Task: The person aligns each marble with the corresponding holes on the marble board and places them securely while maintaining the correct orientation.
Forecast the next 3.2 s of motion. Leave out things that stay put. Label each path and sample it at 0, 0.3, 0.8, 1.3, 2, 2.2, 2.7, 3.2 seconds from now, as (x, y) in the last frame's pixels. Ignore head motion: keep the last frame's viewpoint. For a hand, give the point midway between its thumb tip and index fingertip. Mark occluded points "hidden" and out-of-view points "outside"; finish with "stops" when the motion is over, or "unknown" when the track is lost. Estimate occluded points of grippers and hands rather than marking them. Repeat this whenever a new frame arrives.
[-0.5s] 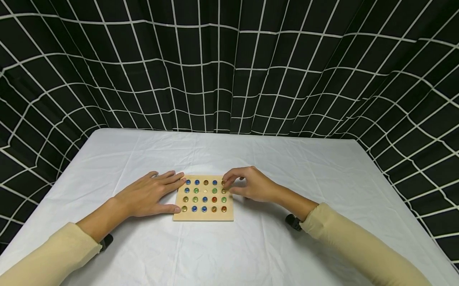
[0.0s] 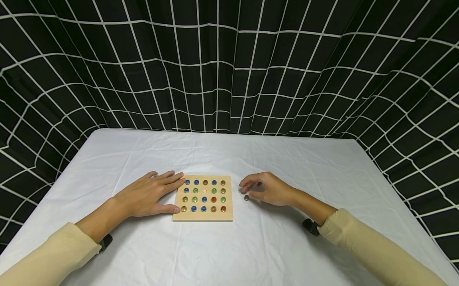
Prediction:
amber glass marble: (246, 198) (246, 198) (246, 198) (238, 192) (214, 186) (209, 187) (204, 187) hidden
right hand: (248, 192) (249, 196) (249, 196) (241, 192) (218, 186) (212, 187) (207, 186) unknown

